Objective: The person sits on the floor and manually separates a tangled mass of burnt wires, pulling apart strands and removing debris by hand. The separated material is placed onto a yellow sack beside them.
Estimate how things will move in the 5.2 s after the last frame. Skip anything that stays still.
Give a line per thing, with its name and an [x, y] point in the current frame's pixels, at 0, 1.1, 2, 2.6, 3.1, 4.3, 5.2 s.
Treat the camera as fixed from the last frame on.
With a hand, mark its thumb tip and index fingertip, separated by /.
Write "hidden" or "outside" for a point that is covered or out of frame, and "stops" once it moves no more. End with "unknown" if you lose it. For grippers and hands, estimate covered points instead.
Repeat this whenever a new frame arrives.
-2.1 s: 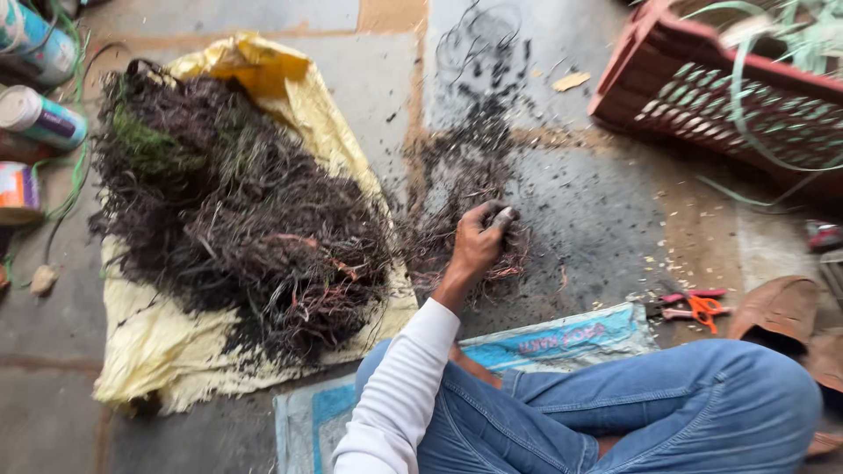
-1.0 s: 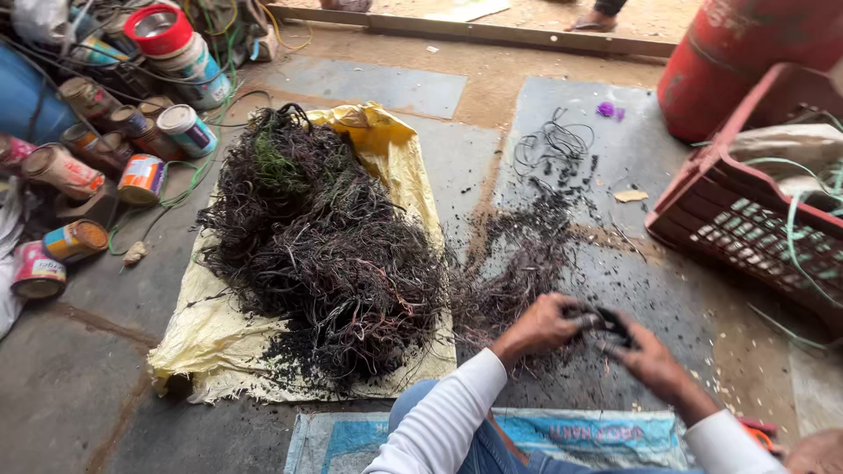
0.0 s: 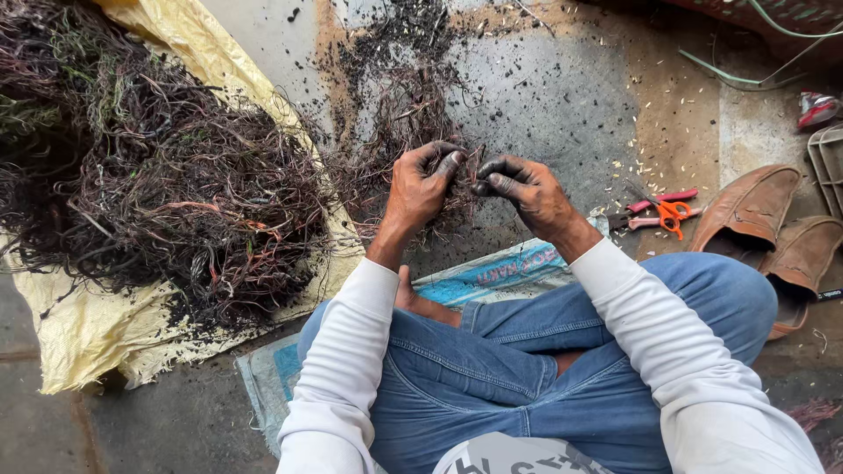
small bundle of burnt copper wire: [456, 171] [452, 175] [444, 168] [452, 167] [452, 171] [456, 172] [436, 172]
left hand: [457, 154]/[458, 150] [454, 152]/[458, 152] [448, 143]/[458, 138] [447, 150]/[454, 145] [448, 148]/[453, 143] [451, 152]/[453, 157] [436, 155]/[417, 137]
right hand: [493, 178]/[481, 175] [492, 177]/[486, 175] outside [488, 182]/[473, 177] [488, 183]/[473, 180] [504, 163]/[475, 179] [443, 246]/[440, 209]

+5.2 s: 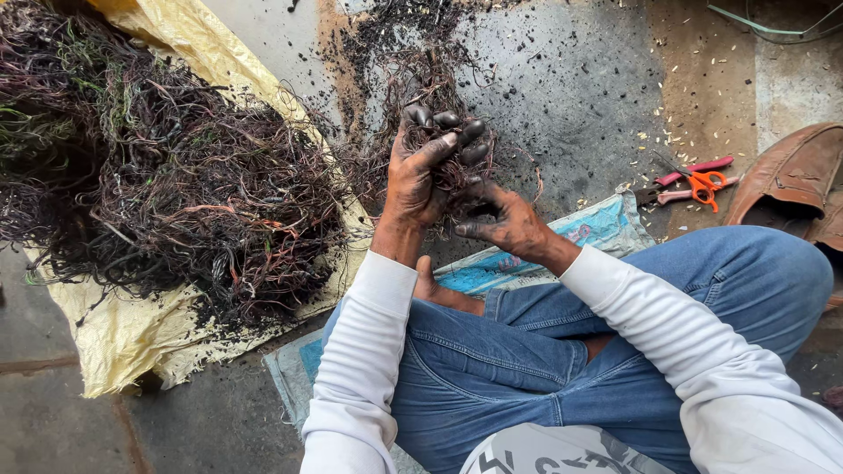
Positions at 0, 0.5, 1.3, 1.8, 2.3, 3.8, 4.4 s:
small bundle of burnt copper wire: [450, 158] [446, 151] [459, 176] [458, 176] [464, 171] [462, 174] [464, 179]
left hand: [449, 140]/[429, 123] [443, 133]/[443, 114] [453, 185]/[446, 175] [458, 184]/[454, 169] [461, 183]/[455, 170] [455, 174]/[457, 161] [453, 181]/[457, 157]
right hand: [461, 233]/[456, 196] [482, 188]/[482, 186] [483, 178]/[478, 170] [476, 182]/[474, 175] [489, 174]/[486, 155] [467, 187]/[472, 177] [474, 185]/[471, 173]

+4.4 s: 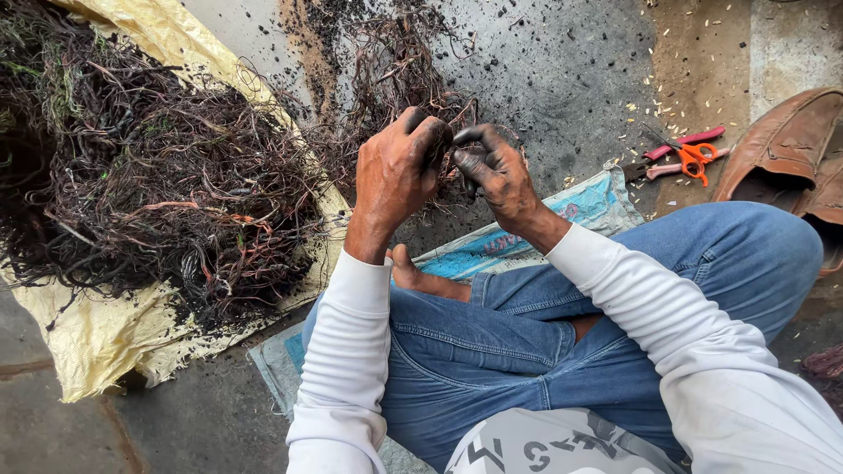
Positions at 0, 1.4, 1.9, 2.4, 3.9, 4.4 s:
small bundle of burnt copper wire: [448, 155] [424, 124] [389, 112] [416, 113] [418, 115] [410, 113]
left hand: [435, 158]/[439, 131] [414, 129]/[414, 107] [388, 113]/[381, 100] [415, 117]/[416, 94] [419, 104]/[419, 97] [411, 98]/[413, 93]
right hand: [459, 160]/[455, 148] [678, 77]/[696, 39] outside outside [440, 111]/[438, 105] [478, 83]/[459, 80]

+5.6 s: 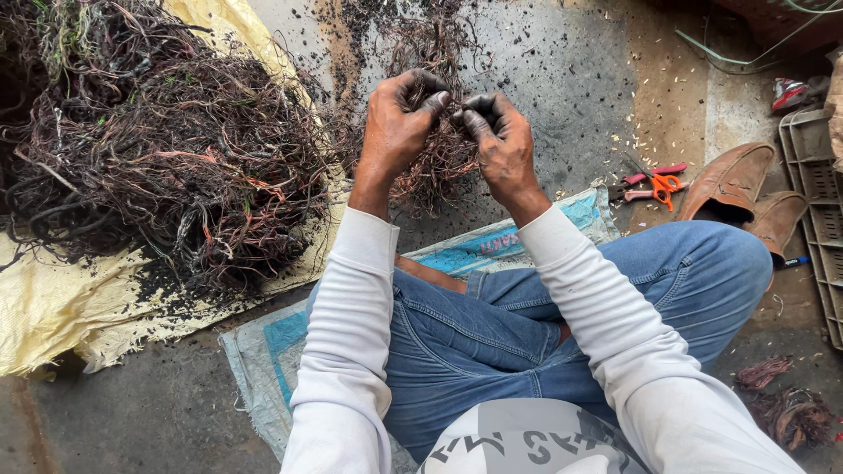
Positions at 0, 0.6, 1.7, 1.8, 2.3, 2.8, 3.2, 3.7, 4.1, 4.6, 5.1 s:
small bundle of burnt copper wire: [441, 116] [435, 105] [439, 109] [440, 107] [418, 121] [425, 109] [425, 111] [430, 117] [425, 117] [421, 118] [434, 118]
left hand: [443, 96]/[445, 94] [442, 91]/[442, 87] [437, 92]/[439, 91] [442, 92]/[444, 92] [409, 75]/[421, 59] [437, 95]/[437, 82] [433, 101]/[431, 82] [440, 101]/[436, 85] [422, 96]/[419, 82] [416, 94]/[401, 51] [429, 100]/[420, 84]
right hand: [471, 114]/[466, 107] [474, 113]/[475, 94] [463, 121]/[460, 104] [455, 120]/[451, 107] [458, 123]/[454, 125] [456, 119]/[461, 93] [447, 131]/[436, 114] [447, 138]/[445, 127] [464, 131]/[466, 126] [495, 108]/[483, 97] [541, 74]/[527, 83]

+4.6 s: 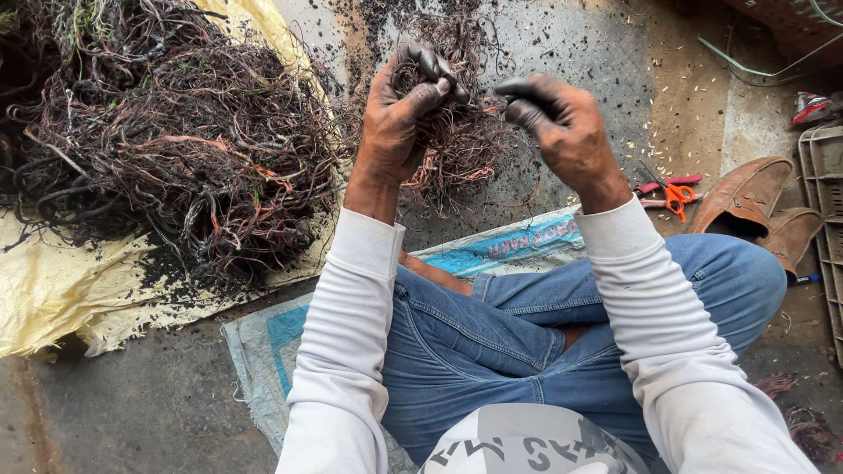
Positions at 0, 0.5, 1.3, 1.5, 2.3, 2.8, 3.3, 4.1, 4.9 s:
small bundle of burnt copper wire: [439, 113] [451, 113] [459, 119] [457, 117] [445, 113] [462, 110] [462, 116] [444, 121] [444, 137]
left hand: [434, 88]/[421, 43] [448, 95]/[439, 78] [457, 98]/[443, 82] [454, 98]/[442, 81] [442, 84]/[428, 66] [479, 121]/[478, 81] [465, 105]/[470, 101] [463, 90]/[460, 91] [434, 154]/[430, 133]
right hand: [514, 105]/[502, 93] [564, 71]/[549, 80] [487, 133]/[494, 127] [490, 137]/[500, 132] [494, 139]/[491, 125] [495, 120]/[494, 120] [505, 108]/[496, 124] [470, 160]/[465, 145] [488, 136]/[494, 130]

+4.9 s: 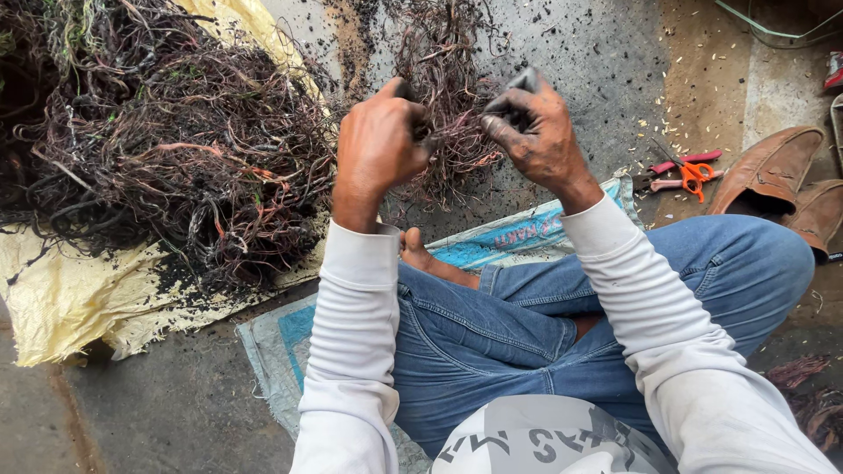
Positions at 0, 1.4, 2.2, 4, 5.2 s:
small bundle of burnt copper wire: [441, 129] [494, 92] [568, 97] hidden [748, 36]
left hand: [432, 147]/[427, 125] [461, 93]/[454, 40] [420, 174]/[395, 133] [141, 182]/[145, 122] [488, 125]/[483, 70]
right hand: [485, 125]/[492, 118] [518, 85]/[496, 60] [594, 76]/[556, 82] unknown

